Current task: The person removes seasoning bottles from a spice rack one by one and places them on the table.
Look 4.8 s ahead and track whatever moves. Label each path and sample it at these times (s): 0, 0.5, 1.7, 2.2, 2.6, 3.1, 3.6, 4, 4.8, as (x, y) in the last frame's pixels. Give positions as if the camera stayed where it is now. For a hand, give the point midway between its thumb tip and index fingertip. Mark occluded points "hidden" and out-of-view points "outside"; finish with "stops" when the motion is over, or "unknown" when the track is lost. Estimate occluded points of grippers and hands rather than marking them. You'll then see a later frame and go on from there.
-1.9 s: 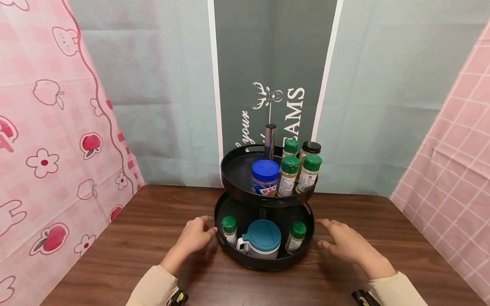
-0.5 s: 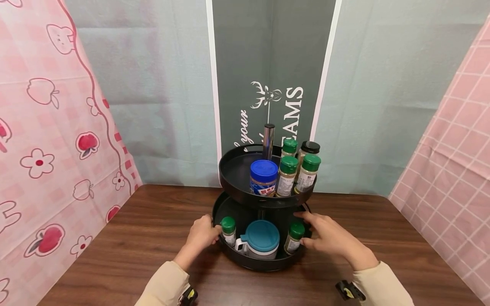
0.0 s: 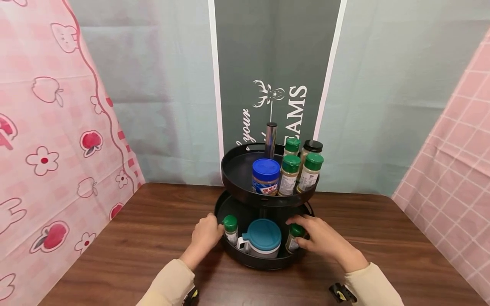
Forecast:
small green-capped spice bottle: (295, 238) (295, 239) (305, 224) (310, 225) (320, 222) (325, 224) (330, 225) (329, 229) (330, 234)
right hand: (297, 234) (298, 234) (310, 220) (314, 218) (324, 216) (329, 216) (335, 218) (334, 222) (337, 227)

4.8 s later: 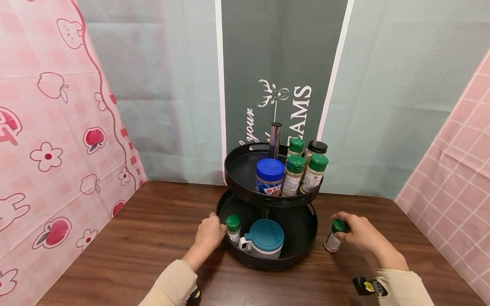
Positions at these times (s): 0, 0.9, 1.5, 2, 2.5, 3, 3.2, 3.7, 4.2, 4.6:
right hand: (340, 229) (343, 229) (342, 227) (335, 223) (327, 222) (323, 224) (319, 224) (314, 225) (317, 231) (320, 235)

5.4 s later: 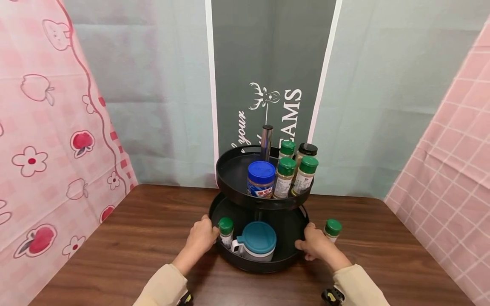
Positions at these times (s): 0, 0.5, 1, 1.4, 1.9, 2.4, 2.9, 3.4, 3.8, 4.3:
left hand: (215, 230) (215, 229) (217, 228) (215, 232) (221, 239) (228, 248) (235, 248) (240, 247) stops

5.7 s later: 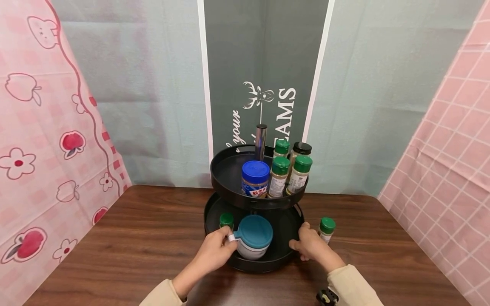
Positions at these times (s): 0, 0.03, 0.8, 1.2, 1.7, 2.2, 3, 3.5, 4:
white seasoning pot with teal lid: (253, 236) (254, 236) (255, 235) (253, 235) (243, 239) (231, 247) (211, 245) (197, 242) (187, 235)
left hand: (238, 246) (238, 246) (239, 246) (236, 246) (223, 251) (208, 258) (190, 256) (176, 254) (167, 250)

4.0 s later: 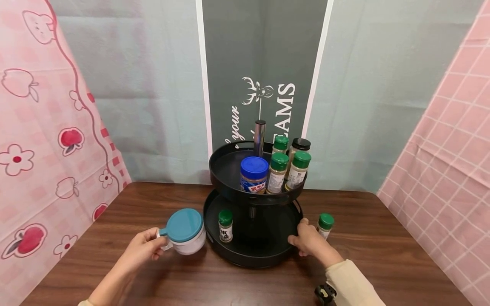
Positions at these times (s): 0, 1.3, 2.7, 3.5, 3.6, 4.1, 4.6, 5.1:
left hand: (166, 246) (162, 242) (163, 244) (163, 249) (163, 250) (161, 246) (164, 239) (172, 233)

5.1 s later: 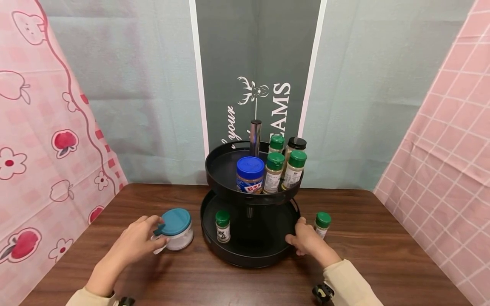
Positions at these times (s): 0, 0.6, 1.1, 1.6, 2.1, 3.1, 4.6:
left hand: (169, 234) (183, 227) (191, 225) (203, 225) (214, 225) (225, 220) (233, 217)

